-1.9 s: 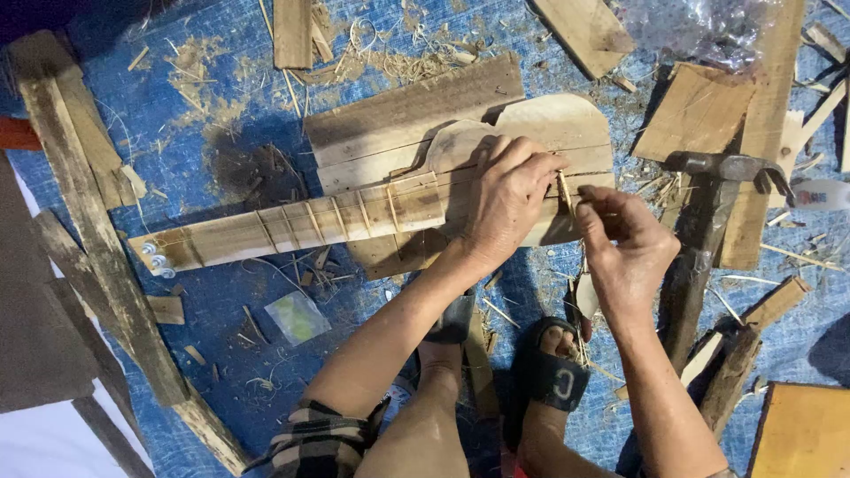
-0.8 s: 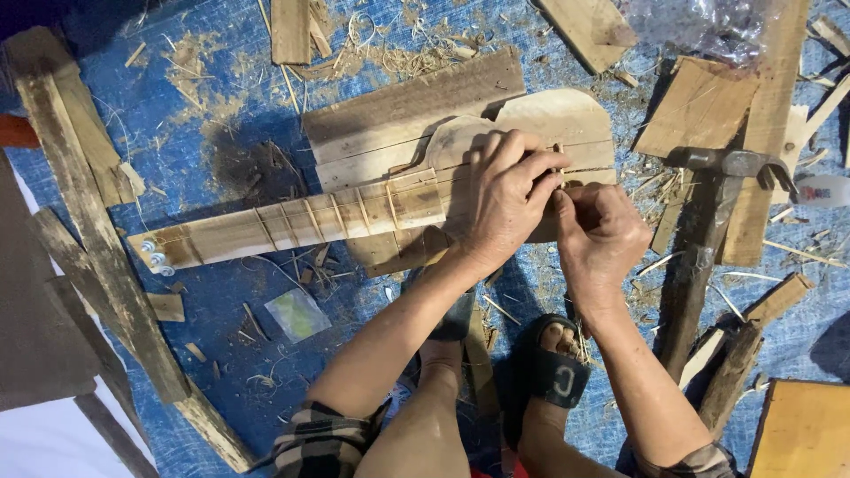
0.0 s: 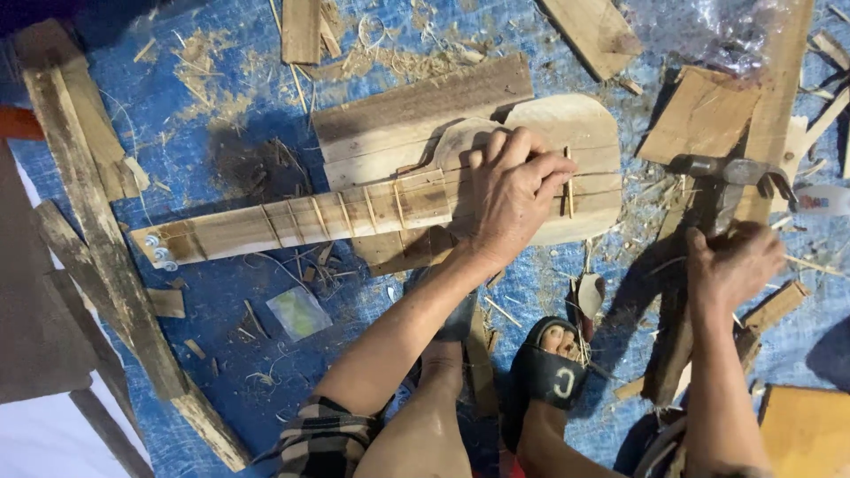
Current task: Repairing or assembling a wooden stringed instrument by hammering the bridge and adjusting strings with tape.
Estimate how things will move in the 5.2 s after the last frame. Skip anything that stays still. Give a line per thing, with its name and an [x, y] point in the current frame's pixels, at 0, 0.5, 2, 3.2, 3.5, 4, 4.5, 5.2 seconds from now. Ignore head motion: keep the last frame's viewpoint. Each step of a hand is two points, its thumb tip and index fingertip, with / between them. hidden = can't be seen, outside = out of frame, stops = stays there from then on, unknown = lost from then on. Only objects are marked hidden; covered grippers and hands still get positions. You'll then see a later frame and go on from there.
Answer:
claw hammer: [711, 226] [715, 241] [673, 230] [680, 249] [702, 246] [640, 272] stops
left hand: [570, 176]/[572, 175] [570, 176]/[573, 170] [573, 177]/[565, 175] [554, 178]/[559, 173] [548, 180]/[544, 177] [540, 183]/[540, 155] [528, 178]/[531, 167] [541, 190]/[570, 167]
right hand: [695, 240]/[743, 234] [678, 240]/[720, 223] [645, 234]/[667, 207] [660, 256]/[678, 250] [684, 256]/[687, 251] [666, 245]/[678, 245] [571, 187]/[576, 179] [578, 185]/[576, 185]

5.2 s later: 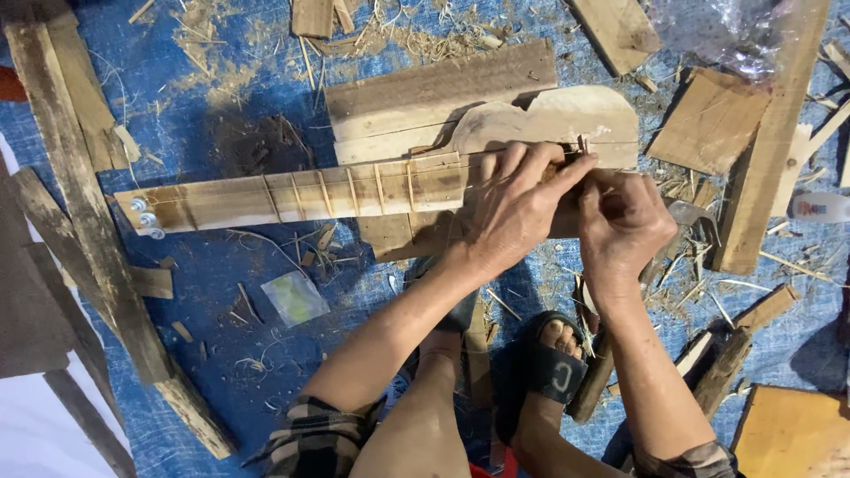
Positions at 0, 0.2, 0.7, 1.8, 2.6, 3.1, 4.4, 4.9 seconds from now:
thin wooden bridge stick: [584, 162] [585, 160] [589, 162] [588, 162] [587, 162] [588, 161] [614, 171] [604, 201]
left hand: [561, 179]/[594, 157] [580, 168]/[592, 160] [593, 162]/[599, 159] [521, 192]/[525, 185] [452, 154]/[424, 126] [521, 173]/[527, 161] [536, 178]/[537, 185] [580, 194]/[561, 126]
right hand: [595, 177]/[595, 177] [593, 180]/[594, 178] [591, 179]/[596, 178] [591, 180]/[592, 182] [592, 179]/[594, 179] [592, 178]/[595, 177] [614, 184]/[624, 173] [603, 214]/[607, 205]

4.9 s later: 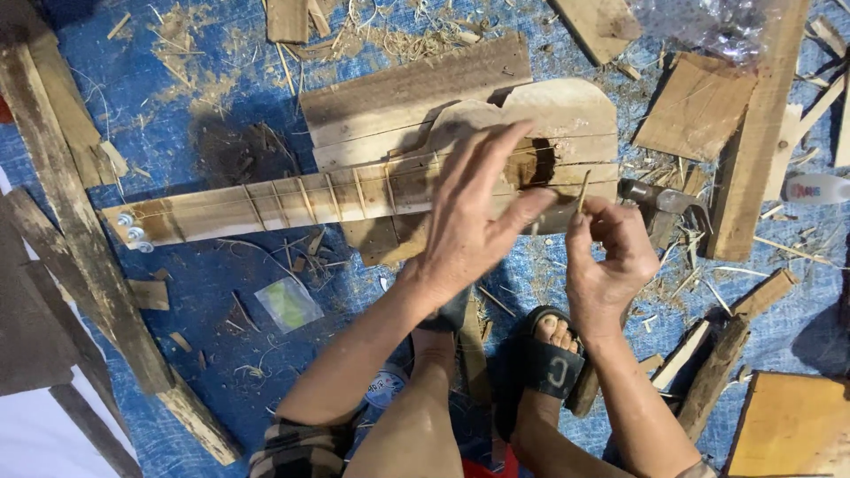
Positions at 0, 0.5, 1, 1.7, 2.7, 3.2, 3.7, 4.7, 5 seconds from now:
thin wooden bridge stick: [582, 197] [578, 227] [584, 207] [583, 200] [574, 216] [572, 218] [570, 219] [595, 288] [603, 302]
left hand: [551, 193]/[530, 124] [527, 154]/[530, 141] [560, 157]/[569, 148] [548, 169]/[560, 168] [502, 314]/[501, 317] [314, 334]/[324, 340] [287, 314]/[292, 318] [260, 348]/[223, 337] [652, 460]/[664, 264]
right hand: [584, 210]/[587, 201] [582, 230]/[585, 223] [581, 220]/[590, 212] [580, 212]/[594, 200] [571, 233]/[576, 217] [562, 236]/[563, 230] [559, 239]/[565, 234] [587, 302]/[595, 285] [600, 323]/[605, 295]

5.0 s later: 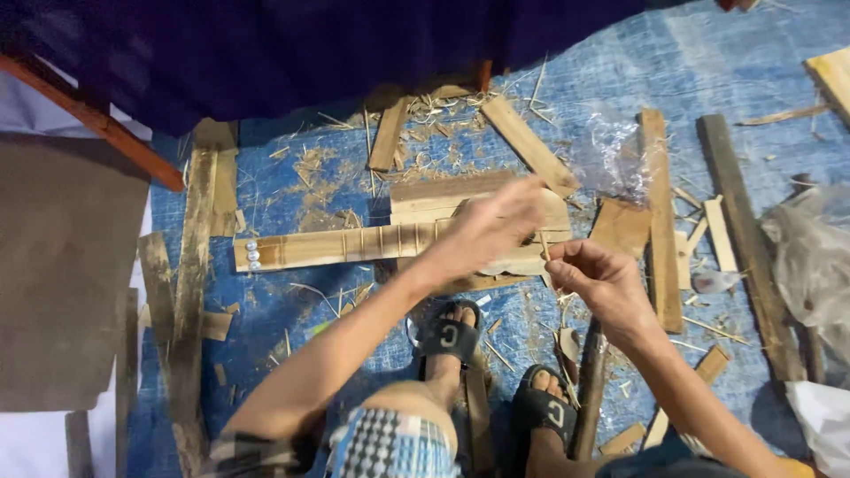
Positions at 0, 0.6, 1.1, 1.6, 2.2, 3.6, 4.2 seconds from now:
thin wooden bridge stick: [546, 254] [541, 227] stops
left hand: [547, 221]/[548, 178] [531, 216]/[533, 213] [520, 225]/[516, 223] [520, 217]/[514, 218] [526, 213]/[522, 212] [451, 232]/[453, 236] [469, 204]/[470, 183]
right hand: [545, 264]/[547, 253] [541, 238]/[549, 233] [536, 233]/[541, 229] [537, 232]/[540, 228] [539, 234]/[542, 229] [538, 240]/[537, 237] [538, 238]/[536, 236]

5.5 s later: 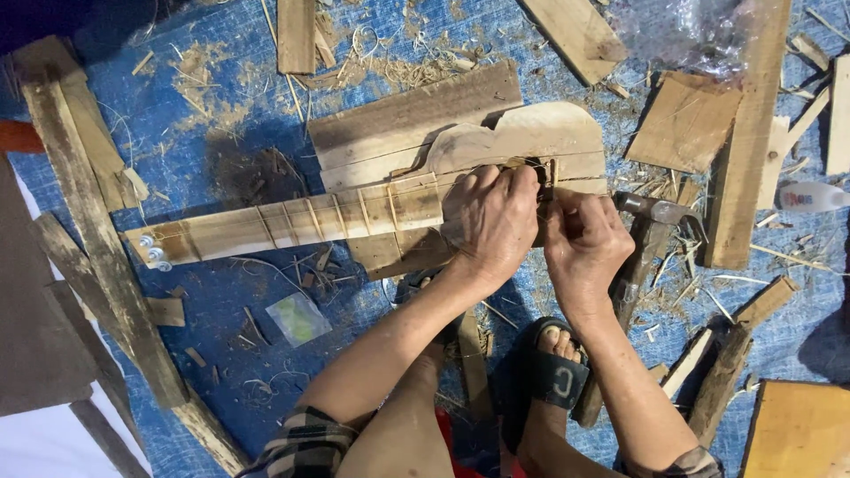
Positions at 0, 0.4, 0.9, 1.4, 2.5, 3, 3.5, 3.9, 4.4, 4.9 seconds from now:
left hand: [533, 185]/[532, 189] [520, 191]/[524, 185] [449, 202]/[457, 198] [356, 208]/[355, 218] [189, 270]/[194, 273] [452, 162]/[446, 131] [490, 185]/[500, 180] [489, 190]/[515, 178] [500, 191]/[510, 181] [491, 192]/[505, 183]

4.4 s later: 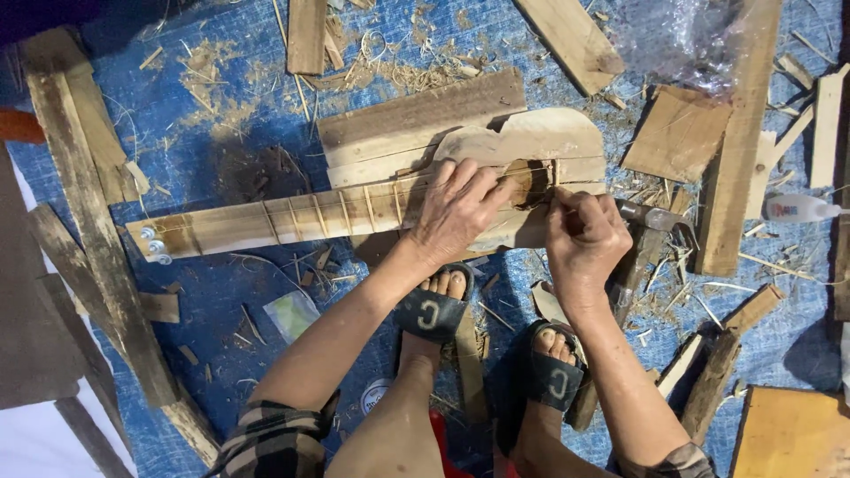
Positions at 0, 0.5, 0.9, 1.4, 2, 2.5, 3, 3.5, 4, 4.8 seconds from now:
left hand: [502, 191]/[512, 182] [493, 191]/[507, 182] [477, 188]/[512, 172] [526, 202]/[556, 179] [529, 196]/[561, 174] [532, 194]/[560, 173] [518, 194]/[564, 172] [518, 197]/[560, 174] [532, 194]/[559, 181] [514, 194]/[559, 166]
right hand: [563, 203]/[560, 202] [562, 203]/[560, 206] [564, 203]/[559, 204] [562, 202]/[560, 202] [569, 220]/[576, 221] [553, 213]/[563, 223] [556, 208]/[567, 224] [553, 210]/[568, 221] [550, 212]/[566, 218] [536, 352]/[538, 347]

